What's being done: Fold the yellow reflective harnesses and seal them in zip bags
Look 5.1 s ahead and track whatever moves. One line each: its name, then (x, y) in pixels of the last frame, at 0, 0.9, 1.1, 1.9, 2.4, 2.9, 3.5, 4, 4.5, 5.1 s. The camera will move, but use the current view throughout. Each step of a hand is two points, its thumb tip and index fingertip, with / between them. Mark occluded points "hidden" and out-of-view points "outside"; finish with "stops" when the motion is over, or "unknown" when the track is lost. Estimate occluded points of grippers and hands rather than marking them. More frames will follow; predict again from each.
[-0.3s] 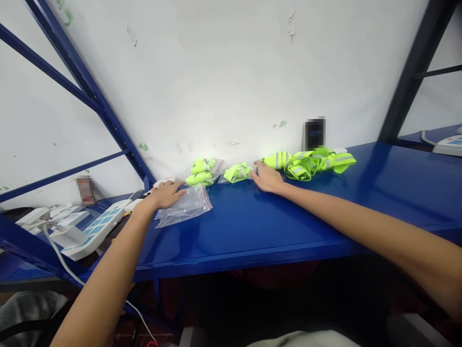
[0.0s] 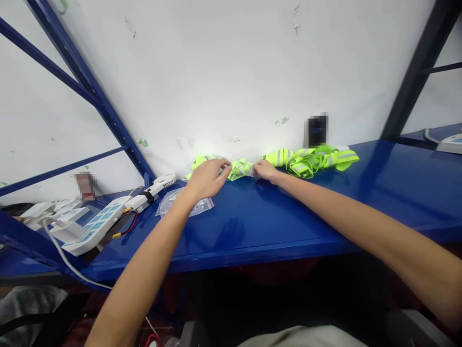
yellow reflective harness: (239, 170) (239, 168) (241, 170) (241, 171) (242, 173) (246, 171) (251, 170) (264, 79) (272, 121) (282, 178)
clear zip bag: (243, 170) (243, 170) (244, 172) (244, 171) (245, 172) (246, 170) (251, 170) (261, 174) (180, 160) (189, 195)
left hand: (230, 167)/(230, 170) (242, 171)/(240, 178) (242, 172)/(242, 180) (242, 172)/(241, 179) (243, 165)/(241, 176) (234, 169)/(233, 169) (237, 186)/(238, 174) (238, 184)/(240, 179) (164, 173)/(169, 160) (187, 206)/(184, 203)
right hand: (252, 168)/(253, 172) (243, 171)/(244, 179) (246, 172)/(248, 180) (246, 173)/(246, 179) (251, 166)/(254, 170) (258, 162)/(258, 157) (262, 162)/(263, 161) (285, 0)/(288, 30) unknown

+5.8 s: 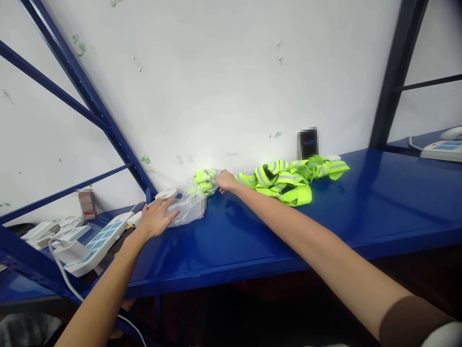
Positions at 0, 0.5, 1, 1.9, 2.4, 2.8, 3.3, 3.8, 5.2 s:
clear zip bag: (187, 202) (181, 204) (181, 213) (183, 213) (175, 216) stops
yellow reflective harness: (204, 177) (208, 186) (212, 197) (220, 206) (237, 190) (232, 191) (233, 192) (233, 192) hidden
clear zip bag: (209, 178) (212, 185) (217, 195) (225, 206) (243, 196) (239, 197) (237, 197) (236, 190) (235, 194)
left hand: (179, 210)/(179, 201) (171, 198)/(176, 189) (176, 231)/(185, 224) (192, 195)/(188, 196) (245, 191)/(242, 196) (238, 192)/(240, 197) (241, 190)/(241, 197) (216, 179)/(223, 178) (226, 183)/(227, 192)

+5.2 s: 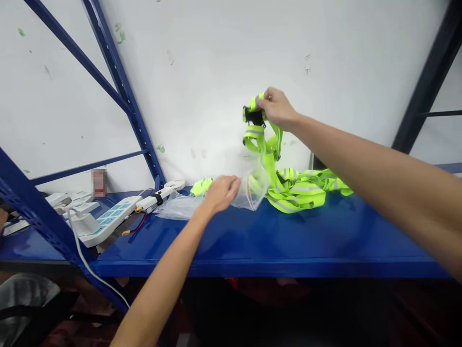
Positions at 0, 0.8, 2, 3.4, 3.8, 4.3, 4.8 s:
clear zip bag: (248, 191) (187, 198) (189, 203) stops
yellow reflective harness: (202, 186) (206, 187) (231, 198) (231, 197) (232, 198) (238, 198) (246, 192)
clear zip bag: (204, 186) (210, 187) (239, 198) (245, 203) (247, 204) (253, 202) (251, 190)
left hand: (238, 180)/(237, 189) (179, 190)/(175, 183) (195, 196)/(190, 188) (250, 191)/(249, 197) (251, 194)/(250, 199) (255, 190)/(253, 198) (241, 179)/(242, 186)

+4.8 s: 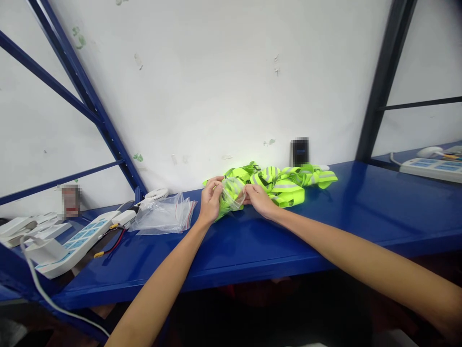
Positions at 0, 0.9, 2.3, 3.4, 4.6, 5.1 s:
yellow reflective harness: (229, 196) (233, 212) (294, 163) (268, 190) (256, 205) (260, 209)
clear zip bag: (232, 194) (243, 216) (179, 216) (152, 205) stops
left hand: (221, 184)/(223, 191) (235, 204)/(235, 202) (181, 220)/(169, 200) (280, 225)/(287, 200) (247, 207)/(244, 206) (247, 210)/(248, 199)
right hand: (243, 188)/(244, 193) (248, 218)/(249, 218) (314, 137)/(319, 144) (240, 139)/(240, 142) (282, 211)/(283, 212) (276, 210)/(271, 208)

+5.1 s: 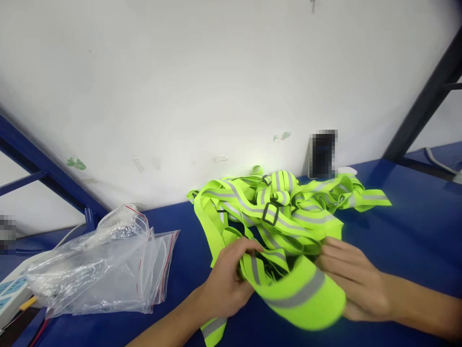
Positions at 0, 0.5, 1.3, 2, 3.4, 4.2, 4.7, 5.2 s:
yellow reflective harness: (285, 280) (275, 271) (230, 209) (218, 218) (240, 274) (235, 304) (241, 234) (246, 189)
left hand: (260, 274)/(262, 254) (281, 318)/(275, 283) (193, 209)/(199, 184) (241, 200)/(233, 158) (265, 243)/(266, 247) (234, 265)/(221, 252) (268, 192)/(256, 188) (234, 192)/(251, 177)
right hand: (317, 289)/(306, 281) (320, 299)/(300, 280) (270, 173)/(259, 160) (240, 175)/(216, 133) (315, 270)/(232, 130) (296, 209)/(226, 137) (270, 129)/(257, 121) (295, 129)/(289, 122)

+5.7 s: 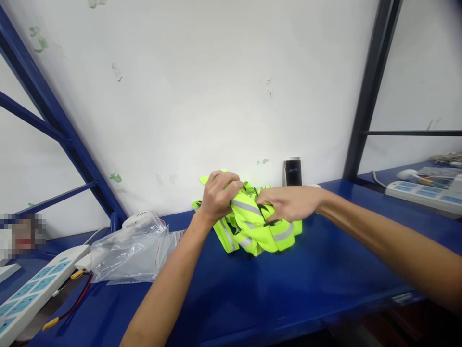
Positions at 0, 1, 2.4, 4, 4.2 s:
yellow reflective harness: (244, 214) (260, 214) (247, 227) (242, 221) (243, 221)
left hand: (239, 188)/(241, 190) (268, 242)/(264, 227) (251, 234)/(250, 222) (241, 219)/(240, 203) (223, 214)/(216, 196)
right hand: (264, 222)/(275, 219) (266, 187)/(270, 190) (242, 228)/(248, 230) (244, 227)/(243, 209) (247, 224)/(246, 209)

